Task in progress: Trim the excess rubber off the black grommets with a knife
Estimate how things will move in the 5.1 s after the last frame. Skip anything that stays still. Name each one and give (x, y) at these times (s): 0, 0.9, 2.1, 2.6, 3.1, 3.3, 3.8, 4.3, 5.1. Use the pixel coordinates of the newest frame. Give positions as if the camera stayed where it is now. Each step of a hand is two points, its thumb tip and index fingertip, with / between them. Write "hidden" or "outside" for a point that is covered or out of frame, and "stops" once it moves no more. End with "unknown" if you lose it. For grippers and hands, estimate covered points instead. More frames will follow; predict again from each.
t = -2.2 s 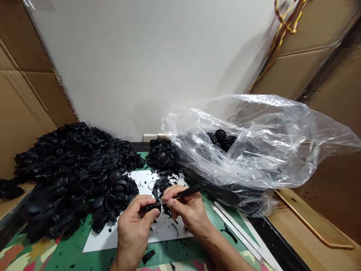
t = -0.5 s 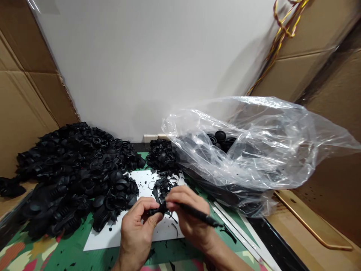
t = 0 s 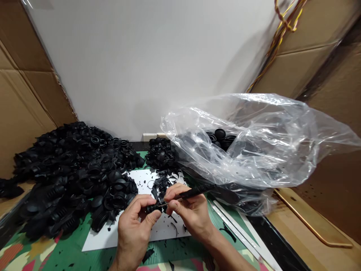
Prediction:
black-handled trimming knife: (186, 194) (192, 179) (176, 184) (182, 186) (186, 193) (185, 193) (194, 197) (186, 192) (195, 185)
left hand: (156, 208)/(155, 204) (157, 208)/(156, 204) (154, 203)/(152, 195) (149, 203)/(151, 201) (149, 204)/(151, 203) (149, 204)/(151, 203) (151, 204)/(154, 205) (153, 205)/(154, 203) (155, 206)/(154, 203)
right hand: (170, 202)/(167, 202) (176, 184)/(175, 189) (161, 199)/(166, 205) (172, 188)/(164, 191) (171, 198)/(164, 197) (167, 199)/(163, 199) (171, 195)/(168, 198) (168, 198)/(164, 199) (178, 187)/(176, 191)

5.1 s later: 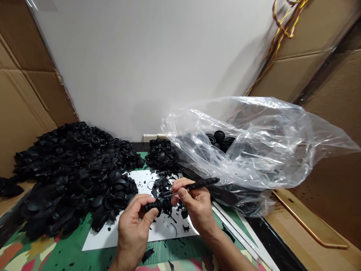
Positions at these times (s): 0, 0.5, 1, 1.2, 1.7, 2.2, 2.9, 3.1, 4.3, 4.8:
black-handled trimming knife: (195, 185) (184, 194) (197, 192) (198, 182) (171, 189) (172, 188) (169, 204) (168, 205) (195, 187) (183, 221)
right hand: (179, 187)/(176, 191) (170, 199)/(166, 200) (176, 192)/(172, 195) (183, 183)/(179, 187) (156, 203)/(163, 210) (164, 210)/(164, 210) (165, 205)/(161, 211) (168, 207)/(162, 213) (175, 190)/(179, 200) (165, 206)/(161, 212)

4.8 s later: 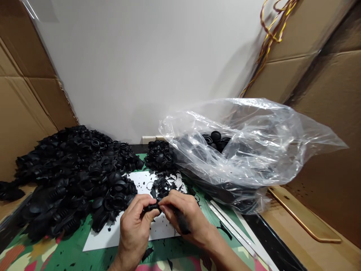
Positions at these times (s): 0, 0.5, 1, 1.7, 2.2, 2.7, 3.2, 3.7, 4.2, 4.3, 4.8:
black-handled trimming knife: (180, 220) (167, 242) (189, 221) (167, 247) (200, 192) (199, 196) (199, 199) (196, 214) (176, 237) (173, 243) (182, 212)
left hand: (155, 207)/(156, 204) (151, 210)/(161, 210) (156, 207)/(158, 207) (151, 211)/(163, 211) (156, 207)/(156, 204) (156, 206)/(155, 202) (155, 205)/(156, 204) (154, 206)/(156, 204) (153, 207)/(158, 207) stops
right hand: (164, 205)/(160, 212) (166, 207)/(164, 215) (170, 204)/(165, 209) (166, 210)/(165, 218) (179, 187)/(180, 194) (174, 189)/(175, 193) (186, 190)/(170, 189) (174, 196)/(168, 200) (165, 204)/(163, 213) (165, 206)/(164, 215) (176, 194)/(172, 201)

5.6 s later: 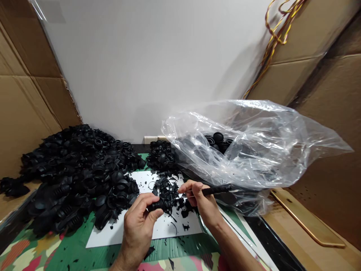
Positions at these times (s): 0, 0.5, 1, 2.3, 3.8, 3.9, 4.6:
black-handled trimming knife: (210, 191) (203, 195) (192, 202) (193, 188) (185, 195) (186, 195) (186, 193)
left hand: (159, 206)/(159, 201) (157, 205)/(157, 199) (155, 203)/(156, 201) (157, 206)/(157, 202) (160, 205)/(158, 194) stops
right hand: (198, 183)/(179, 195) (191, 187)/(177, 203) (171, 194)/(171, 203) (179, 186)/(180, 196) (164, 199)/(167, 208) (165, 198)/(168, 206) (167, 196)/(171, 205)

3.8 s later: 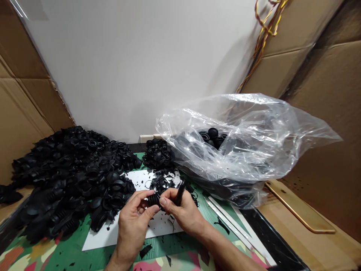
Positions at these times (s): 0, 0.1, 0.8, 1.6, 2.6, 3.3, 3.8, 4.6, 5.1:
black-handled trimming knife: (180, 193) (181, 193) (181, 191) (179, 188) (221, 160) (179, 169) (168, 182) (163, 179) (173, 179)
black ribbed rubber grommet: (154, 199) (154, 199) (155, 199) (158, 202) (194, 147) hidden hidden hidden hidden
black rubber grommet with ragged flash: hidden hidden hidden hidden hidden hidden (129, 204) (141, 190) (136, 196)
left hand: (156, 204)/(153, 193) (156, 203)/(153, 192) (155, 204)/(153, 194) (156, 196)/(157, 206) (144, 191)/(153, 200) (140, 192)/(142, 197) (125, 207)/(131, 205) (141, 197)/(142, 179) (142, 198)/(140, 191)
right hand: (158, 199)/(163, 207) (160, 197)/(164, 205) (162, 196)/(167, 203) (161, 194)/(168, 201) (202, 152)/(195, 152) (163, 170)/(164, 179) (151, 183)/(152, 185) (146, 187)/(155, 193) (160, 176)/(152, 177)

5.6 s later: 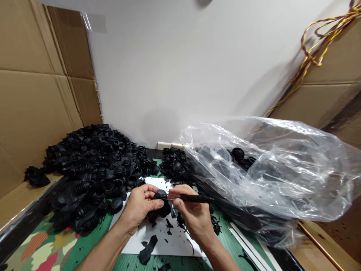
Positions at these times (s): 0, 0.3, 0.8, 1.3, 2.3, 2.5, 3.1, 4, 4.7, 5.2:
black-handled trimming knife: (189, 198) (188, 200) (199, 184) (184, 185) (205, 186) (204, 188) (191, 195) (183, 186) (167, 201) (141, 237)
black rubber grommet with ragged flash: (160, 199) (159, 199) (159, 201) (158, 197) (160, 193) (156, 187) (161, 191) (158, 191) (158, 199) (154, 190)
left hand: (166, 204)/(160, 194) (164, 204)/(160, 188) (163, 205)/(162, 194) (152, 197)/(155, 182) (161, 186)/(161, 194) (159, 186)/(158, 186) (164, 193)/(163, 192) (158, 189)/(154, 194) (167, 199)/(169, 196) (154, 180)/(155, 188)
right hand: (175, 199)/(171, 194) (171, 198)/(169, 197) (186, 178)/(184, 181) (172, 191)/(172, 198) (189, 183)/(179, 179) (188, 185)/(181, 181) (174, 193)/(172, 191) (175, 185)/(171, 195) (171, 203)/(167, 207) (154, 243)/(147, 238)

